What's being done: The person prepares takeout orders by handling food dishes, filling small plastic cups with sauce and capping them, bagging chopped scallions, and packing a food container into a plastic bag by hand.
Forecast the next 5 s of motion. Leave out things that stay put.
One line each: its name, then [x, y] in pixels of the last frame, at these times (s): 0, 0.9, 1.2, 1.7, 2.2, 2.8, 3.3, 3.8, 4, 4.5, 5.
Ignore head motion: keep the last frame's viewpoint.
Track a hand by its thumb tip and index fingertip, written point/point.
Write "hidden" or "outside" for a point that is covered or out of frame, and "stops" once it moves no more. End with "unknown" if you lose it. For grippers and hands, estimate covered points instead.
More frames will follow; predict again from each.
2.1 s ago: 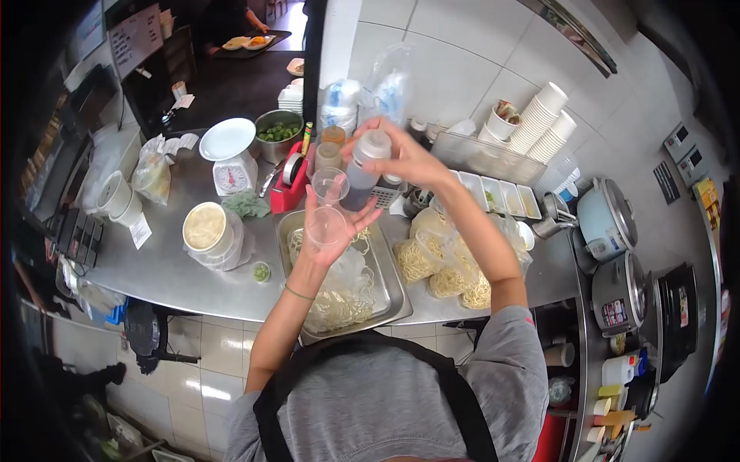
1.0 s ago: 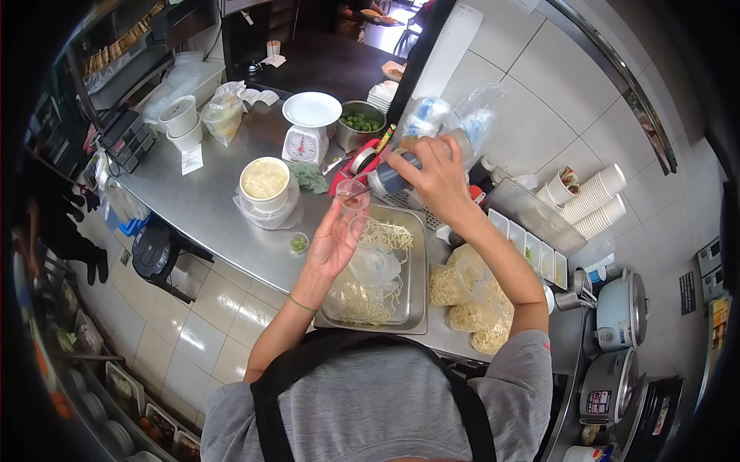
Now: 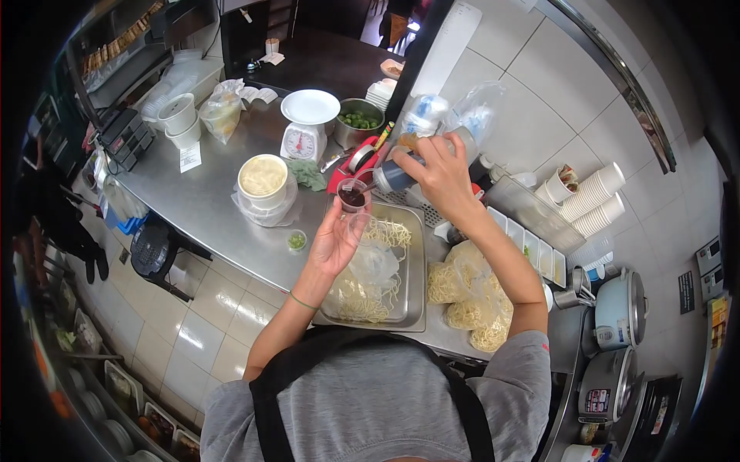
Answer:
squeeze bottle of dark sauce: [423, 162] [426, 187] [483, 155] [496, 162] [480, 169] hidden hidden hidden hidden hidden hidden
small clear plastic sauce cup: [353, 196] [379, 197] [399, 199] [362, 226] [321, 258] [208, 265] [135, 248] [144, 207] [156, 192] [188, 182] [196, 177]
small round clear plastic lid: [351, 226] [375, 230] [392, 240] [364, 267] [343, 295] [252, 291] [164, 255] [167, 201] [180, 184] [204, 171] [208, 167]
left hand: [334, 199]/[353, 190] [358, 200]/[379, 190] [378, 200]/[401, 190] [343, 239]/[359, 216] [305, 274]/[312, 243] [196, 284]/[201, 247] [133, 262]/[133, 236] [147, 219]/[144, 195] [161, 204]/[157, 182] [191, 193]/[186, 175] [200, 188]/[195, 171]
right hand: [415, 165]/[405, 157] [424, 207]/[419, 173] [480, 154]/[491, 132] [494, 156]/[510, 143] [492, 180]/[496, 170] [385, 138]/[372, 141] [158, 261]/[162, 267] [159, 202]/[163, 206] [173, 184]/[176, 185] [198, 169]/[205, 169] [203, 162]/[206, 164]

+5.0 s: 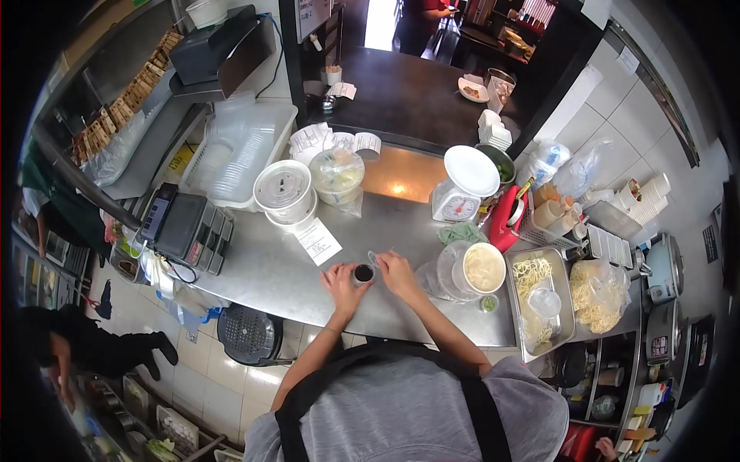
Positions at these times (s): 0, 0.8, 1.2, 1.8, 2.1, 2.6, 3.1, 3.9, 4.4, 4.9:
small clear plastic sauce cup: [363, 274] [362, 271] [361, 270] [362, 269] [363, 268] [383, 284] [383, 284] hidden hidden hidden
small round clear plastic lid: [375, 259] [365, 271] [363, 271] [363, 270] [363, 267] [383, 282] hidden hidden hidden hidden
small cup of chopped scallions: [489, 304] [489, 304] [489, 304] [487, 305] [485, 305] [483, 306] [383, 282] [388, 269] stops
left hand: [371, 284]/[357, 267] [362, 281]/[356, 265] [361, 280]/[357, 263] [359, 269]/[363, 266] [360, 268]/[363, 266] [376, 278]/[382, 276] [374, 282]/[378, 275] [453, 232]/[458, 229] [447, 243]/[443, 226] [411, 306]/[405, 295]
right hand: [380, 259]/[378, 258] [366, 284]/[363, 270] [366, 282]/[364, 267] [367, 289]/[364, 271] [367, 297]/[366, 274] [481, 311]/[493, 295] [380, 295]/[384, 271] [556, 183]/[556, 170] [556, 148]/[556, 147] [574, 109]/[576, 100]

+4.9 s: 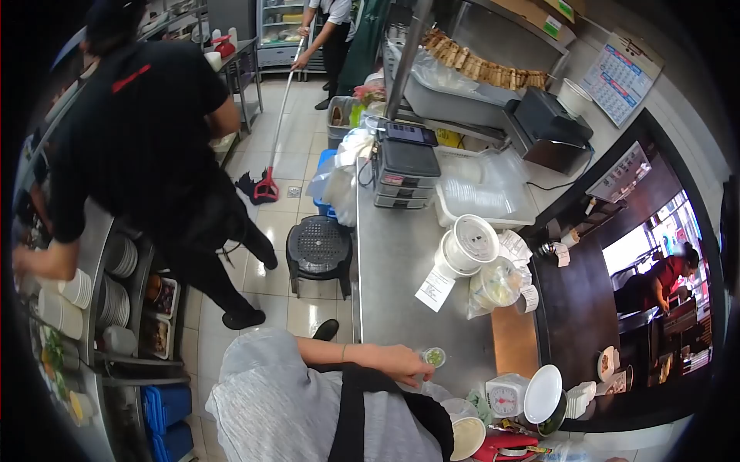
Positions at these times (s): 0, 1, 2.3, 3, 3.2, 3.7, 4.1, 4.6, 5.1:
small cup of chopped scallions: [434, 358] hidden [433, 351] [409, 348] [414, 345] [417, 342] hidden hidden hidden
small clear plastic bag: hidden [402, 348] [404, 337] [413, 345] [418, 340] [433, 345] [438, 336] [434, 343] [431, 321]
left hand: [418, 385]/[426, 377] [407, 343]/[408, 343] [390, 323]/[407, 320] [398, 346]/[425, 338] [398, 334]/[427, 323] [411, 353]/[428, 337] [414, 348]/[428, 331] [408, 352]/[430, 332] [417, 346]/[432, 340]
right hand: [629, 446]/[637, 443] [412, 374]/[415, 372] [429, 353]/[442, 350] [413, 353]/[417, 347] [416, 349]/[420, 342] [460, 347]/[464, 340] [450, 343]/[455, 338] [459, 367]/[477, 357] [425, 328]/[429, 321]

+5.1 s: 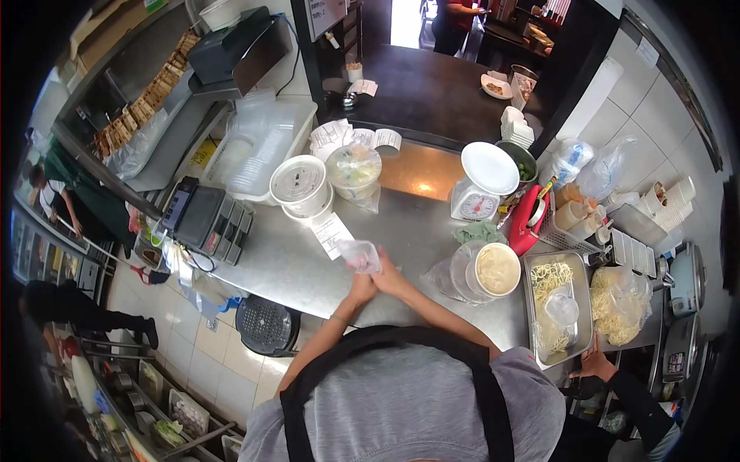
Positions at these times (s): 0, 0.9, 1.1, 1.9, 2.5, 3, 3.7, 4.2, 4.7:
small cup of chopped scallions: hidden hidden hidden [402, 307] [381, 292] hidden hidden [360, 277] [369, 292]
small clear plastic bag: [361, 256] [375, 270] [391, 266] [405, 303] [382, 285] [364, 258] [360, 249] [362, 260] [369, 287]
left hand: [382, 277]/[381, 261] [389, 283]/[386, 275] [391, 281]/[389, 273] [392, 311]/[394, 303] [382, 295]/[381, 290] [352, 260]/[351, 254] [353, 263]/[354, 260] [350, 260]/[352, 259] [363, 278]/[368, 278]
right hand: [365, 267]/[360, 259] [380, 280]/[380, 249] [389, 280]/[392, 250] [394, 292]/[392, 290] [381, 270]/[389, 276] [376, 251]/[369, 255] [359, 264]/[367, 254] [362, 264]/[365, 249] [373, 279]/[358, 272]

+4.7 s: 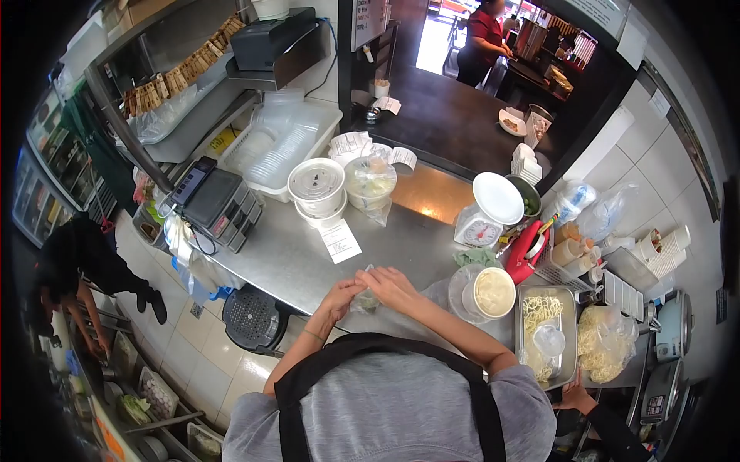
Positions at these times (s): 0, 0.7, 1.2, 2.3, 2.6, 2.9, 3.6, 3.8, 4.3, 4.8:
small cup of chopped scallions: [367, 300] [378, 311] [388, 321] [408, 276] [412, 266] stops
small clear plastic bag: [367, 296] [379, 306] [390, 315] [406, 258] stops
left hand: [365, 284]/[369, 285] [374, 311]/[380, 304] [394, 305]/[398, 304] [453, 269]/[449, 261] [342, 329]/[338, 329] [351, 373]/[354, 370] [406, 338]/[401, 335] unknown
right hand: [376, 285]/[363, 276] [373, 315]/[371, 305] [411, 304]/[406, 289] [428, 364]/[426, 362] [378, 410]/[383, 407] [384, 432]/[378, 427] [428, 391]/[426, 384] [426, 377]/[425, 367] [414, 361]/[417, 347] [416, 361]/[420, 345]

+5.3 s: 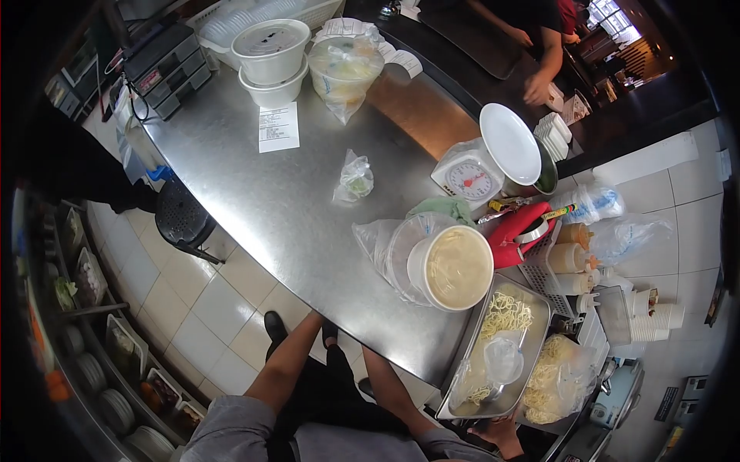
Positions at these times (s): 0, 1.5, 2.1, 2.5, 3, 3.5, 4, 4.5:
red carrier bag: hidden hidden hidden hidden [315, 345] [239, 346] [130, 332] [181, 337]
right hand: [341, 320]/[354, 302] [477, 431]/[498, 396] [477, 430]/[499, 396] [477, 432]/[502, 398] [363, 350]/[368, 341] [266, 346]/[260, 333] [197, 337]/[183, 314] [271, 362]/[267, 355]

